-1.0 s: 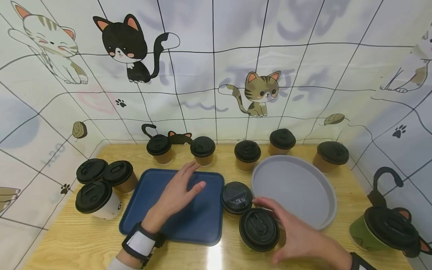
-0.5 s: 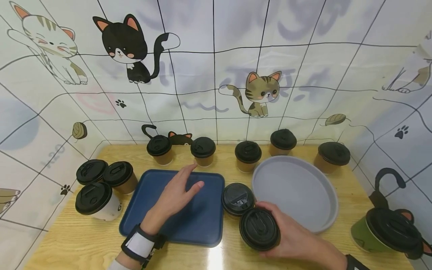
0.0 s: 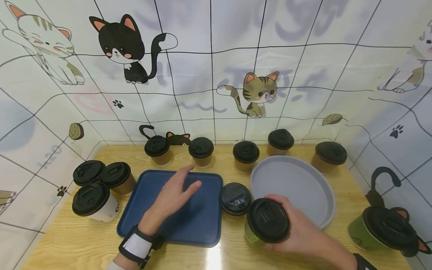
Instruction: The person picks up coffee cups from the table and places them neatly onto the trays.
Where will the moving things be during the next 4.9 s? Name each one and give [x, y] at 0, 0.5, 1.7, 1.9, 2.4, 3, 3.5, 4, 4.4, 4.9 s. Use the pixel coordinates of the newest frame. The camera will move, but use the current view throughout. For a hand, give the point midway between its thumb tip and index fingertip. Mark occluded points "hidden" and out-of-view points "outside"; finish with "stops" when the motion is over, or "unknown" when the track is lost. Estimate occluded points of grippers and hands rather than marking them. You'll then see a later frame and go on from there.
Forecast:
green coffee cup with black lid: [266, 223] [279, 180] [268, 175] [270, 176] [273, 169] stops
round gray tray: [293, 193] [293, 193] [293, 193] [293, 193] [293, 193] [292, 195] [283, 194] stops
right hand: [268, 220] [283, 178] [269, 173] [271, 172] [316, 169] [327, 183] [323, 187] stops

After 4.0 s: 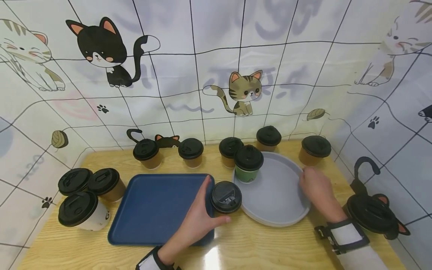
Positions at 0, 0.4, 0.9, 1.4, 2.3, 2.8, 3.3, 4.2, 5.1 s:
brown coffee cup with black lid: [226, 198] [225, 198] [225, 194] [256, 189] [257, 190] [252, 191] stops
left hand: [222, 196] [224, 199] [228, 197] [259, 191] [258, 191] [243, 192] [234, 175] [238, 177] [238, 178]
right hand: [308, 176] [309, 180] [309, 179] [310, 178] [310, 179] [310, 179] [312, 182] [385, 177] [377, 187]

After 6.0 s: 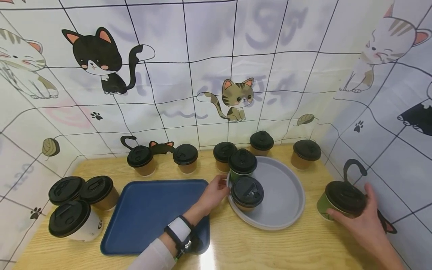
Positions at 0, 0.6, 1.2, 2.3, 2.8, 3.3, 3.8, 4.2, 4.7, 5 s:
green coffee cup with black lid: [341, 200] [332, 195] [301, 195] [277, 204] [277, 205] [282, 203] stops
right hand: [354, 195] [344, 190] [310, 192] [284, 202] [288, 202] [315, 183] [324, 170] [323, 155] [315, 151] [313, 151]

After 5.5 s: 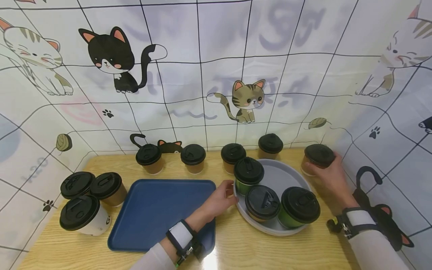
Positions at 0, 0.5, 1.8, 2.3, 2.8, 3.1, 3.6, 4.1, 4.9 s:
brown coffee cup with black lid: [317, 160] [329, 166] [316, 187] [310, 188] [306, 190] [306, 190] [293, 211] stops
right hand: [323, 157] [336, 164] [320, 187] [315, 188] [312, 190] [316, 190] [317, 175] [303, 175] [306, 177]

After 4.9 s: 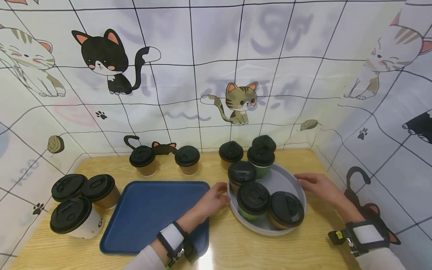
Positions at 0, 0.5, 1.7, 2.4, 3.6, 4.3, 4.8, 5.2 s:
brown coffee cup with black lid: [264, 143] [264, 143] [271, 141] [288, 153] [275, 173] [272, 170] stops
left hand: [231, 191] [233, 189] [232, 189] [232, 189] [233, 190] [232, 190] [233, 190] [241, 189]
right hand: [299, 178] [283, 148] [280, 140] [303, 150] [289, 172] [307, 191] [305, 201] [312, 194]

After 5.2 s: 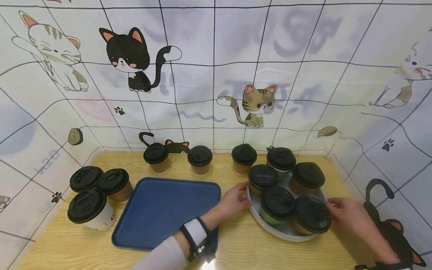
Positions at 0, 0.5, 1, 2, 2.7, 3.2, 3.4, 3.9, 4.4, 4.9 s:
round gray tray: [288, 203] [306, 200] stops
rectangular blue tray: [169, 214] [169, 214] [169, 214] [169, 214] [169, 214] [170, 216] [176, 215] [200, 214] [205, 214] [205, 214]
left hand: [254, 192] [271, 192] [276, 190] [196, 186] [153, 192] [147, 197] [148, 197] [159, 198] [163, 201] [165, 200]
right hand: [328, 204] [344, 194] unknown

